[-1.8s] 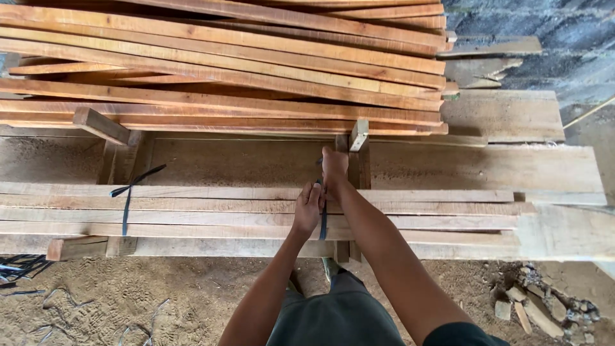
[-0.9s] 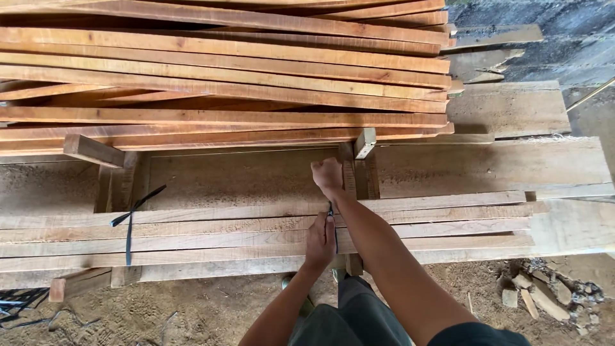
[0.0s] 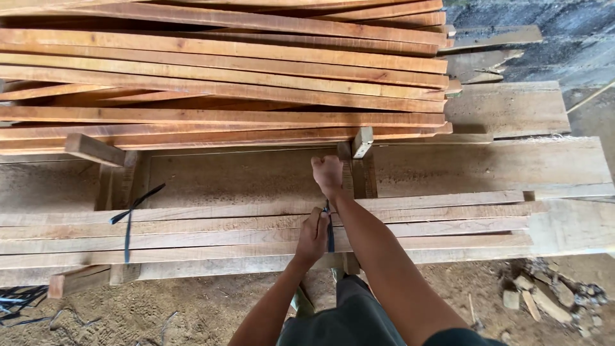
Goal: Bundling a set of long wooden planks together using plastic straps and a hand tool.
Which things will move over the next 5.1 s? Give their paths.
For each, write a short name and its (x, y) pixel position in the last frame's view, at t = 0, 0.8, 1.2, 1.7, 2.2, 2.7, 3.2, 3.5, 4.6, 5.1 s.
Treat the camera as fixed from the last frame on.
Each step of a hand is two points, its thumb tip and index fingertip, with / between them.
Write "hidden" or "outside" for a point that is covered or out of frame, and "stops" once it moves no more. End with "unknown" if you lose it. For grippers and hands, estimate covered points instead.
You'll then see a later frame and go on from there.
left hand: (324, 213)/(330, 224) (319, 208)/(327, 224) (320, 209)/(327, 222) (318, 206)/(328, 214) (320, 204)/(325, 217) (318, 205)/(326, 213) (313, 202)/(322, 215) (318, 200)/(323, 217) (318, 185)/(317, 192) (322, 197)/(320, 207)
right hand: (318, 161)/(321, 173) (318, 160)/(321, 172) (317, 159)/(320, 172) (319, 160)/(321, 173) (315, 160)/(318, 173) (319, 159)/(322, 172) (312, 161)/(316, 173) (327, 157)/(329, 169) (333, 217)/(326, 208) (330, 216)/(327, 210)

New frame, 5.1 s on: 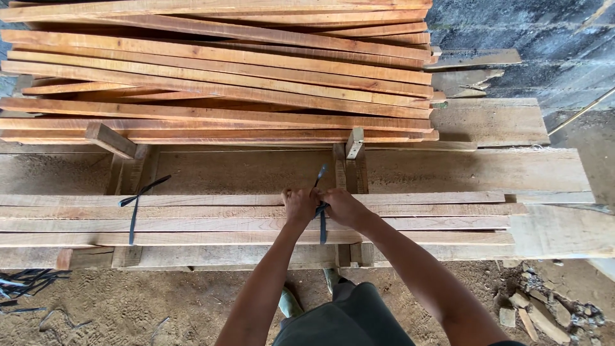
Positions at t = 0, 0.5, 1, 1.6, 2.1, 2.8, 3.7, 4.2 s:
left hand: (316, 191)/(314, 201) (320, 183)/(317, 193) (322, 190)/(319, 188) (320, 190)/(319, 188) (321, 190)/(318, 187) (317, 200)/(304, 188) (318, 199)/(305, 195) (312, 199)/(316, 195)
right hand: (323, 207)/(320, 203) (337, 192)/(330, 197) (329, 177)/(331, 191) (314, 159)/(316, 150) (326, 189)/(318, 183) (326, 199)/(320, 194) (320, 197)/(324, 201) (319, 194)/(322, 198)

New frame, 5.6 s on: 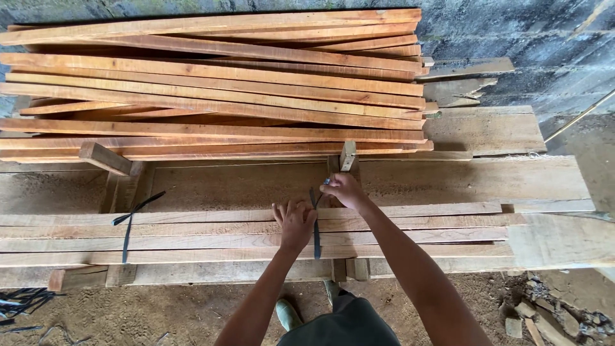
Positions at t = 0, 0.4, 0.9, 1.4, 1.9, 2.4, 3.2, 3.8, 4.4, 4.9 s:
bundle of pale wooden planks: (218, 235) (218, 235) (218, 235) (218, 235) (218, 235) (224, 236) (223, 232) (207, 243) (197, 242) (203, 241)
black plastic strap: (316, 221) (318, 219) (318, 220) (320, 223) (321, 223) (322, 253) (321, 249) (315, 219) (303, 220) (311, 220)
left hand: (314, 212)/(310, 216) (318, 210)/(317, 213) (313, 209)/(312, 215) (314, 211)/(314, 217) (307, 215)/(313, 209) (244, 214)/(239, 212) (240, 211)/(236, 209) (224, 239)/(225, 212) (169, 259)/(155, 224) (154, 246)/(159, 230)
right hand: (319, 189)/(328, 193) (322, 176)/(314, 182) (316, 174)/(319, 182) (320, 172)/(319, 181) (328, 174)/(326, 185) (312, 209)/(322, 210) (310, 206)/(321, 208) (303, 213)/(325, 199) (271, 270)/(297, 230) (307, 254)/(295, 231)

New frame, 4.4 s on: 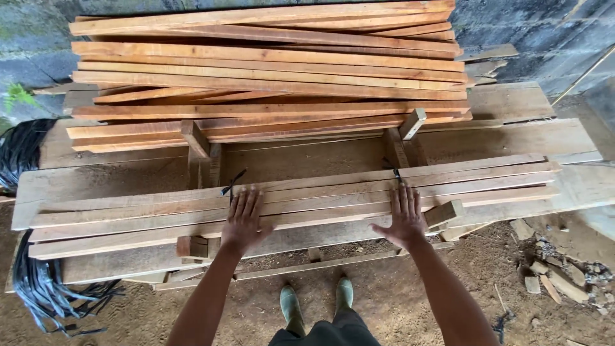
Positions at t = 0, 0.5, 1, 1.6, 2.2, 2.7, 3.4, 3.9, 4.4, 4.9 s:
bundle of pale wooden planks: (307, 204) (312, 203) (310, 199) (314, 165) (310, 169) (308, 165) (308, 163) (314, 163) (321, 163) (324, 163)
black plastic strap: (398, 177) (401, 179) (399, 173) (392, 177) (404, 159) (387, 183) (386, 176) (389, 178) (398, 174) (399, 176)
left hand: (275, 226)/(263, 193) (257, 215)/(268, 196) (249, 222)/(265, 190) (246, 184)/(256, 161) (294, 184)/(288, 156) (275, 182)/(279, 150) (250, 186)/(245, 153) (277, 180)/(259, 157) (318, 175)/(297, 153) (317, 177)/(300, 156)
right hand: (370, 228)/(393, 187) (396, 212)/(390, 189) (400, 207)/(390, 188) (396, 171)/(398, 140) (346, 183)/(346, 147) (375, 171)/(367, 140) (387, 167)/(389, 138) (386, 171)/(391, 142) (384, 165)/(397, 146) (387, 167)/(400, 147)

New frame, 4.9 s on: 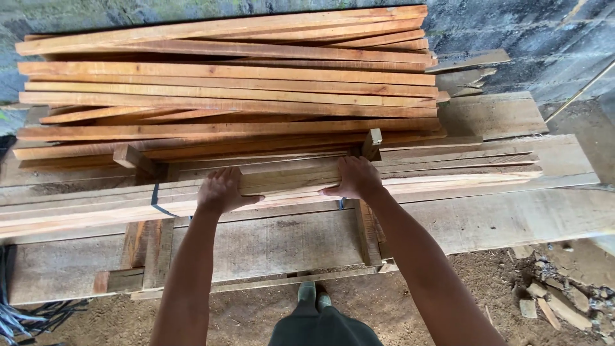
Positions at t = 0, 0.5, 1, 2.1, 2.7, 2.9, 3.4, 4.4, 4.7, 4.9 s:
bundle of pale wooden planks: (261, 188) (266, 188) (269, 188) (275, 189) (274, 184) (273, 186) (265, 188) (251, 189) stops
black plastic strap: (342, 203) (350, 205) (353, 180) (349, 178) (348, 177) (347, 178) (350, 179) (335, 206) stops
left hand: (256, 202)/(238, 180) (293, 202)/(275, 172) (359, 194)/(345, 165) (392, 193)/(385, 164) (393, 190)/(386, 163) (395, 190)/(385, 163) (395, 191)/(388, 164) (224, 211)/(218, 179) stops
right hand: (325, 195)/(344, 172) (329, 194)/(344, 170) (433, 188)/(434, 157) (477, 186)/(485, 157) (474, 181)/(486, 156) (473, 183)/(484, 156) (442, 187)/(452, 156) (314, 198)/(316, 168) stops

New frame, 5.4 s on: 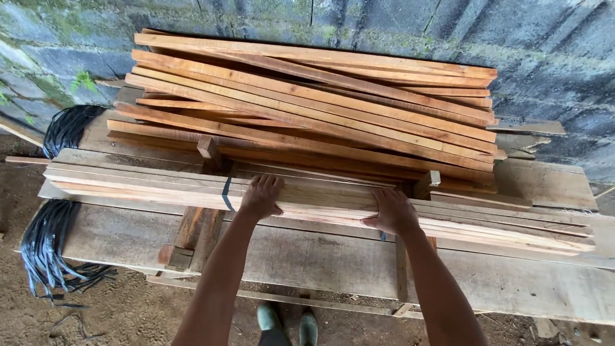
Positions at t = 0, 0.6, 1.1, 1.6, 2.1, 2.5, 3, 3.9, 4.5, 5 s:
bundle of pale wooden planks: (309, 203) (304, 207) (297, 208) (294, 207) (297, 207) (290, 210) (270, 207) (259, 209) (273, 211) (270, 208)
black plastic strap: (382, 235) (395, 218) (371, 217) (362, 212) (370, 213) (360, 215) (322, 214) (294, 211) (311, 207) (307, 204)
left hand: (277, 213)/(280, 184) (248, 214)/(254, 184) (162, 204)/(160, 171) (162, 206)/(156, 172) (163, 206)/(157, 174) (159, 205)/(154, 171) (138, 200)/(143, 166) (54, 169)/(89, 168) (91, 179)/(103, 174) (84, 181)/(101, 172)
right hand: (364, 224)/(373, 195) (314, 223)/(327, 194) (246, 214)/(260, 186) (246, 213)/(259, 182) (247, 214)/(262, 185) (246, 215)/(259, 188) (193, 207)/(218, 181) (125, 204)/(129, 170) (126, 203)/(118, 167) (121, 201)/(119, 169)

